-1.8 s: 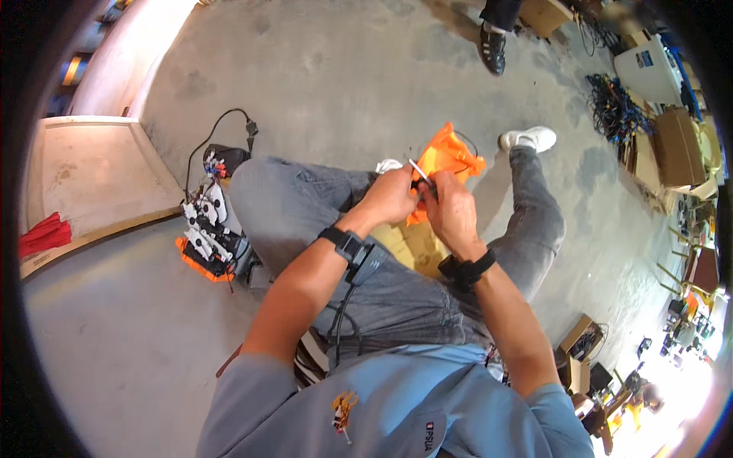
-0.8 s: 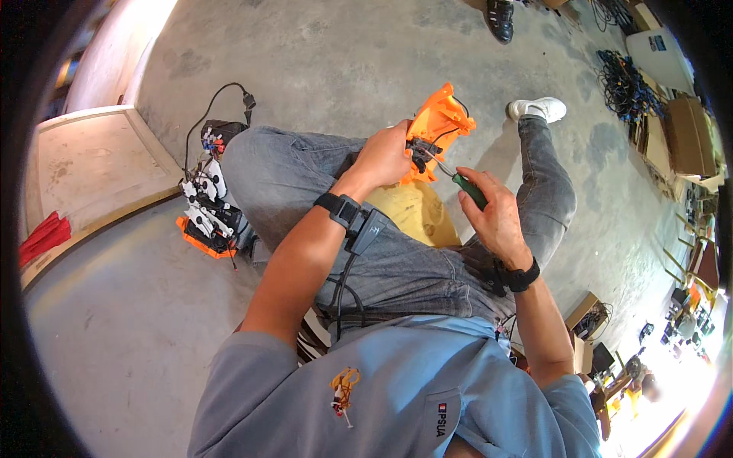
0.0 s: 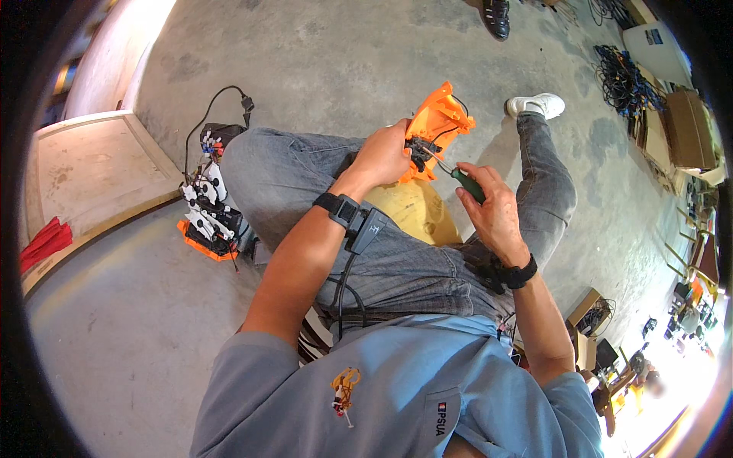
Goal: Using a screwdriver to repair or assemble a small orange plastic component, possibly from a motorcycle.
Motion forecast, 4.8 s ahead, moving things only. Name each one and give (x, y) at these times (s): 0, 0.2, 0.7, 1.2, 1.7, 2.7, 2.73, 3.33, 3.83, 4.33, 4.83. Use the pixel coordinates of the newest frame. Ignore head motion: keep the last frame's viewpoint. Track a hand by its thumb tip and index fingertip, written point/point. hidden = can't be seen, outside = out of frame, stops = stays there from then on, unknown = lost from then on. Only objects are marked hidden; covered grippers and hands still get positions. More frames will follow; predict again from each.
right hand: (461, 193)/(461, 168) (466, 192)/(472, 174) (471, 183)/(472, 179) (468, 189)/(464, 171) (465, 190)/(464, 166) (459, 185)/(453, 165) (461, 182)/(455, 164) (459, 196)/(457, 171) (461, 190)/(457, 176) (461, 181)/(455, 164) (459, 189)/(454, 165)

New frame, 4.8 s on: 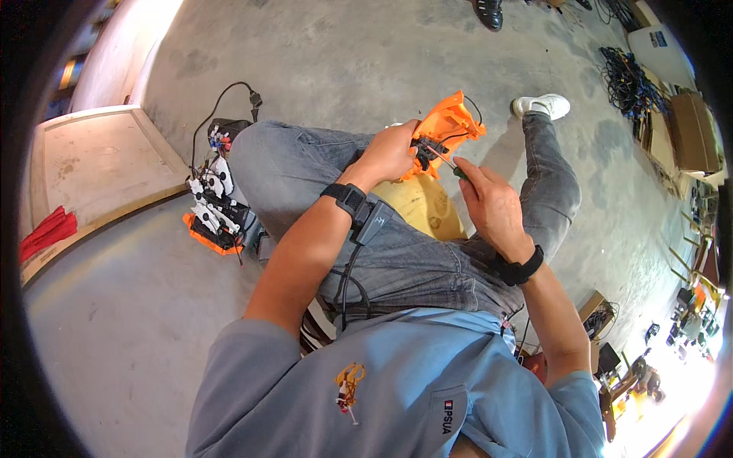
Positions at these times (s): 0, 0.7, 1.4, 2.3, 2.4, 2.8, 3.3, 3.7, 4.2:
orange plastic cover with black wired module: (442, 134) (439, 125) (448, 112) (448, 138) (447, 131) (440, 140) (381, 100) (383, 119) (392, 123)
green-handled screwdriver: (457, 171) (450, 171) (485, 174) (494, 156) (492, 145) (476, 125) (498, 115) (431, 119) (409, 124)
left hand: (416, 148)/(419, 130) (411, 144)/(414, 121) (423, 135)/(428, 120) (419, 113)/(412, 92) (422, 114)/(417, 87) (417, 137)/(420, 121) (357, 106)/(356, 91) (356, 122)/(355, 110) (370, 121)/(364, 108)
right hand: (465, 184)/(461, 160) (464, 169)/(447, 168) (472, 156)/(462, 165) (485, 156)/(487, 141) (485, 150)/(485, 131) (475, 128)/(463, 110) (485, 120)/(486, 124) (431, 121)/(430, 119) (415, 126)/(413, 123)

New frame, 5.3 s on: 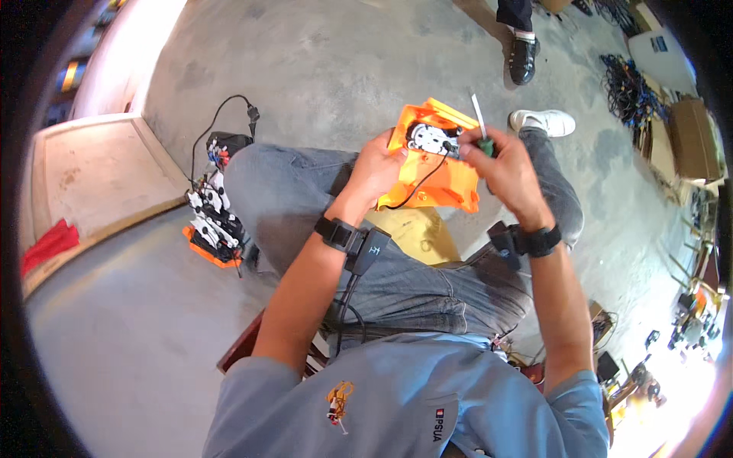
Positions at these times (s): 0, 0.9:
orange plastic cover with black wired module: (433, 158) (448, 184)
green-handled screwdriver: (484, 136) (471, 171)
left hand: (409, 145)/(415, 130) (435, 174)/(437, 146)
right hand: (463, 149)/(465, 145) (444, 173)/(448, 172)

